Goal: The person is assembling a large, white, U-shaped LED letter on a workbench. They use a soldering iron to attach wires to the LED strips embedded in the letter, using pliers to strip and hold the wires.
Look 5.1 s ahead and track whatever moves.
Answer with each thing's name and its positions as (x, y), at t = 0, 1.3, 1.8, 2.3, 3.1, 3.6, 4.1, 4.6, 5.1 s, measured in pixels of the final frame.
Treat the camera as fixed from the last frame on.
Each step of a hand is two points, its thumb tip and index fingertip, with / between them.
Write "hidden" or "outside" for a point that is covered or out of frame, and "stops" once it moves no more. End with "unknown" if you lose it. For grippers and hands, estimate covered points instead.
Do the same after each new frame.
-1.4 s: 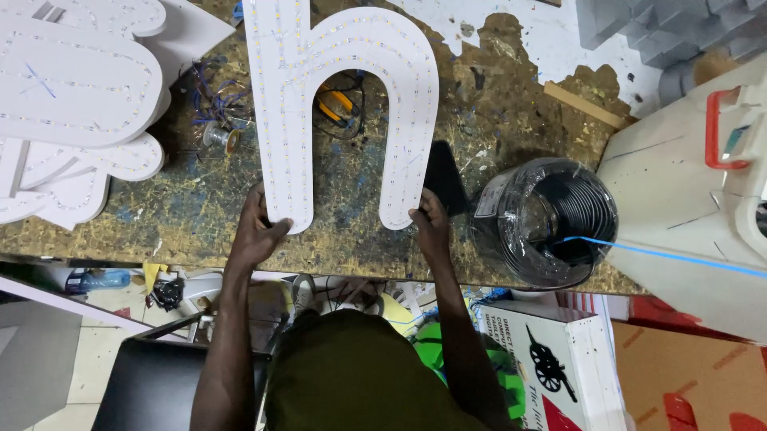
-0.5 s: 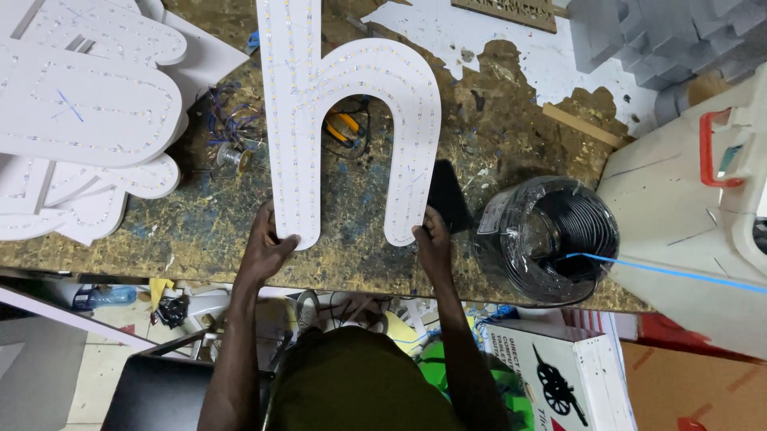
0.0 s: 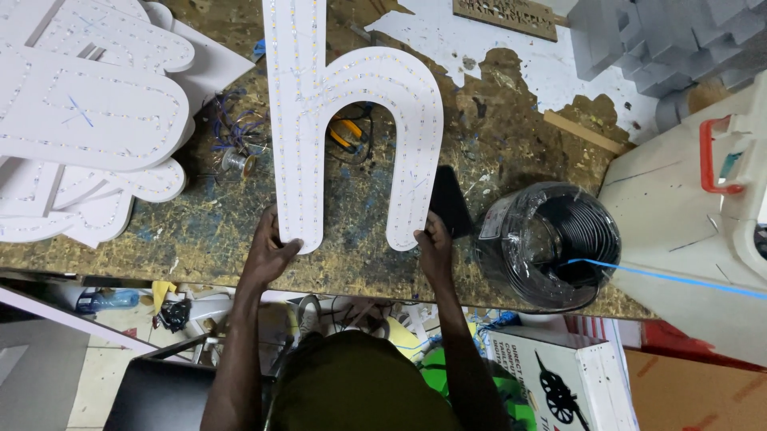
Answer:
white h-shaped LED letter: (319, 93) (307, 127) hidden hidden (316, 98) (313, 100) (311, 102) (308, 92) (312, 89)
right hand: (416, 229)/(424, 209) (280, 58)/outside (277, 26)/outside (279, 58)/outside (297, 156)/(298, 101) (341, 145)/(349, 88) (394, 137)/(408, 85) (412, 188)/(419, 153) (411, 236)/(409, 207)

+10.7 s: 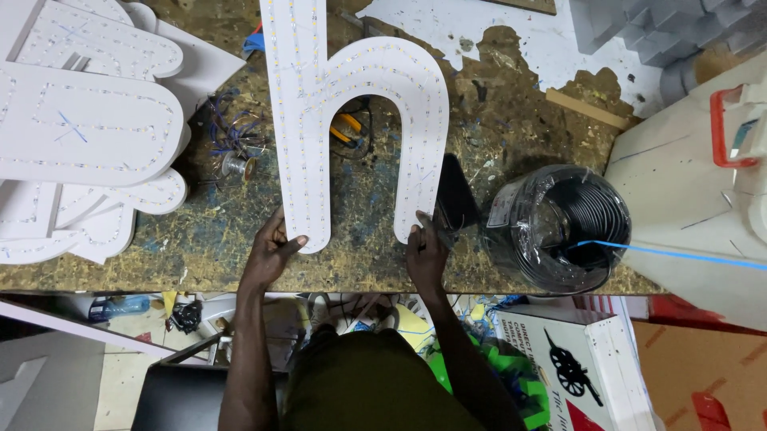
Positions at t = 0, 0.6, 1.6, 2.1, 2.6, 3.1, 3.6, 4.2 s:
right hand: (418, 229)/(418, 212) (418, 228)/(417, 210) (424, 228)/(425, 205) (416, 229)/(418, 204) (372, 226)/(375, 200) (328, 208)/(319, 168) (326, 248)/(315, 223) (318, 252)/(313, 246)

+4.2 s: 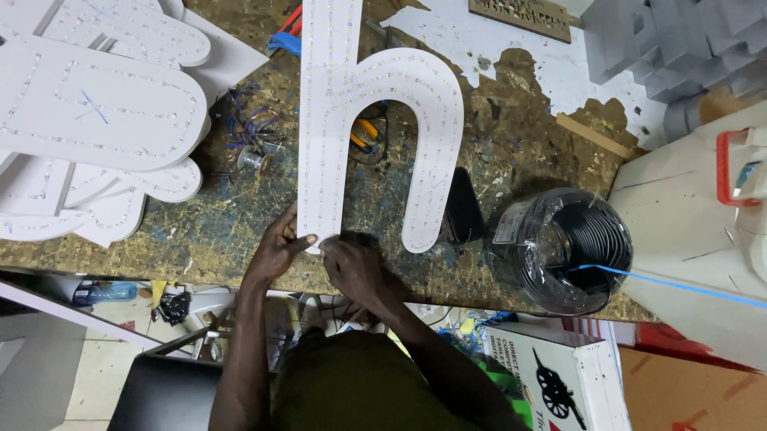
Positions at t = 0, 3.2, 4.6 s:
right hand: (324, 255)/(319, 249) (438, 141)/(454, 103) (408, 231)/(404, 230)

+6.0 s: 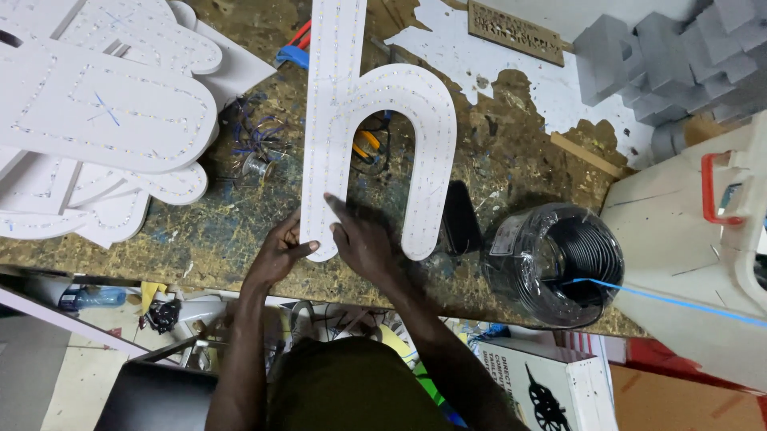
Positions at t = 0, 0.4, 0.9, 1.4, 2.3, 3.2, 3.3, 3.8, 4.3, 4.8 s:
white h-shaped LED letter: (350, 101) (352, 100) (355, 101) (353, 103) (351, 106) (317, 219) (328, 222) (355, 218) (371, 207) (371, 197)
left hand: (319, 245)/(309, 198) (319, 245)/(307, 198) (316, 247)/(306, 201) (319, 247)/(309, 200) (316, 253)/(304, 207) (276, 265)/(284, 276) (286, 263)/(293, 275) (315, 228)/(308, 223) (335, 205)/(338, 196) (338, 179)/(342, 172)
right hand: (335, 227)/(323, 197) (327, 257)/(315, 231) (345, 247)/(340, 224) (387, 218)/(398, 193) (443, 174)/(453, 157) (412, 220)/(415, 210) (411, 225)/(420, 208) (417, 254)/(429, 235) (426, 258)/(433, 240) (409, 250)/(418, 238)

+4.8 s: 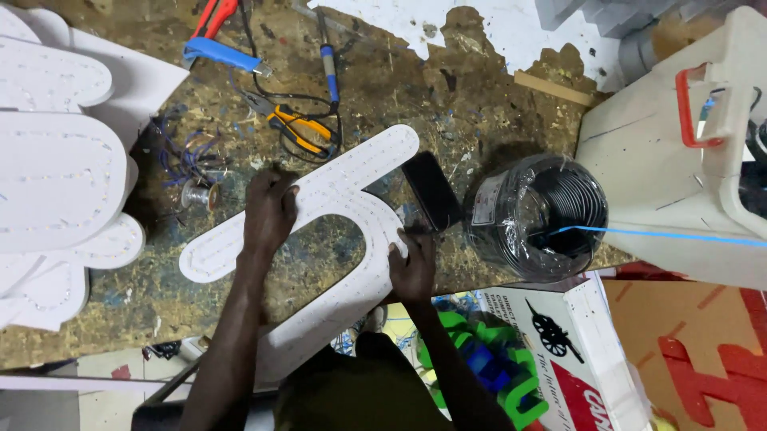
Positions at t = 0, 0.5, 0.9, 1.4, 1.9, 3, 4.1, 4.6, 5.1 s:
short thin piece of wire: hidden hidden hidden hidden hidden (403, 206) (293, 248) (238, 220) (255, 191)
left hand: (297, 186)/(299, 176) (335, 143)/(337, 137) (344, 88)/(324, 78) (335, 96)/(324, 95) (362, 123)/(348, 116) (410, 223)/(399, 210) (297, 253)/(298, 249) (256, 224)/(261, 222) (257, 200)/(251, 196)
right hand: (391, 244)/(398, 229) (368, 189)/(362, 180) (378, 160)/(372, 157) (382, 160)/(381, 153) (431, 191)/(426, 184) (436, 231)/(432, 216) (317, 265)/(306, 256) (288, 255)/(279, 250) (265, 132)/(269, 108)

